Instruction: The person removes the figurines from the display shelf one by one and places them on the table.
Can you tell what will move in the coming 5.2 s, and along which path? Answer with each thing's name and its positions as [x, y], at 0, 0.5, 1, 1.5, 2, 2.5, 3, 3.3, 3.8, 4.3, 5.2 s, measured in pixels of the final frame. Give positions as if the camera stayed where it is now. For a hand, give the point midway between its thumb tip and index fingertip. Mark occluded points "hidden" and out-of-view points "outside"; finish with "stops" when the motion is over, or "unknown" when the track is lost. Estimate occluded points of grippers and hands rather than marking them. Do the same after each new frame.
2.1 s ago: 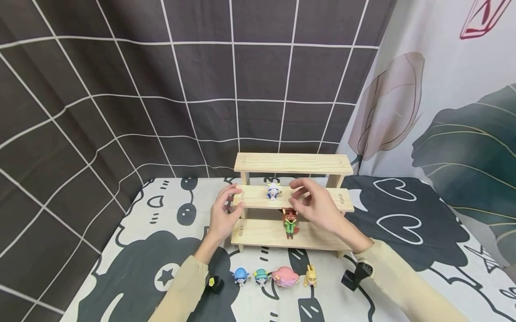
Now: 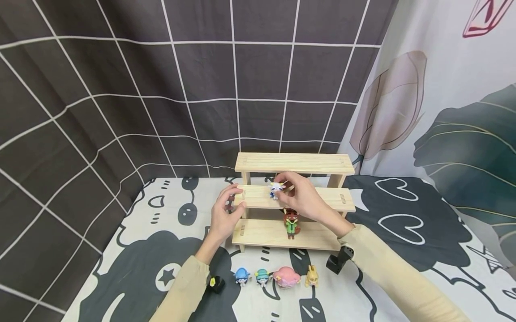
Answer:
white and blue figurine: [277, 190] [283, 192] [289, 196] [296, 201] [302, 208] [309, 216] [317, 225] [323, 233] [327, 241] [331, 252] [334, 265]
right hand: [279, 189] [287, 190] [293, 195] [300, 200] [306, 207] [315, 217] [322, 228] [328, 235] [333, 243] [336, 254] [338, 268]

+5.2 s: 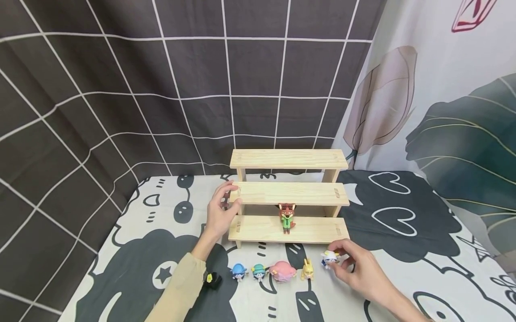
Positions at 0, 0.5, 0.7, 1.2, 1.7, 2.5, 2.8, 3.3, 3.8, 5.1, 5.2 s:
right hand: [333, 262] [333, 266] [334, 268] [333, 270] [333, 270] [341, 256] [335, 248] [320, 230] [311, 224] [296, 218] [296, 218]

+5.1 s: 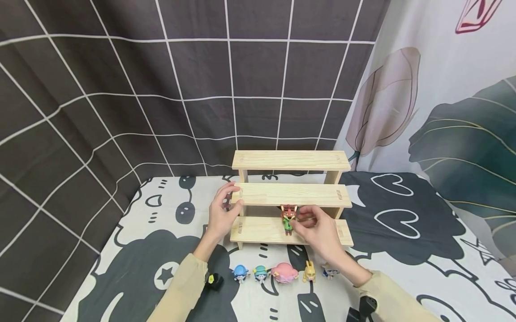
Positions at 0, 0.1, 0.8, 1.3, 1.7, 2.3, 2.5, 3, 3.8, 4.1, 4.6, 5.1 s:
fox figurine in green shirt: [288, 220] [288, 220] [288, 220] [288, 220] [291, 221] [299, 224] [302, 225] [311, 226] [329, 233] [337, 235] [350, 244] [359, 254]
right hand: [299, 220] [298, 220] [295, 219] [296, 219] [299, 220] [306, 222] [310, 222] [320, 225] [339, 232] [346, 235] [360, 243] [369, 253]

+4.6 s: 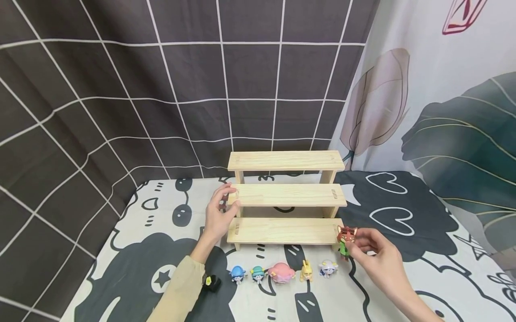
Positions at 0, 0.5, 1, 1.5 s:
fox figurine in green shirt: [345, 242] [354, 252] [352, 262] [349, 265]
right hand: [355, 241] [365, 250] [362, 261] [357, 263]

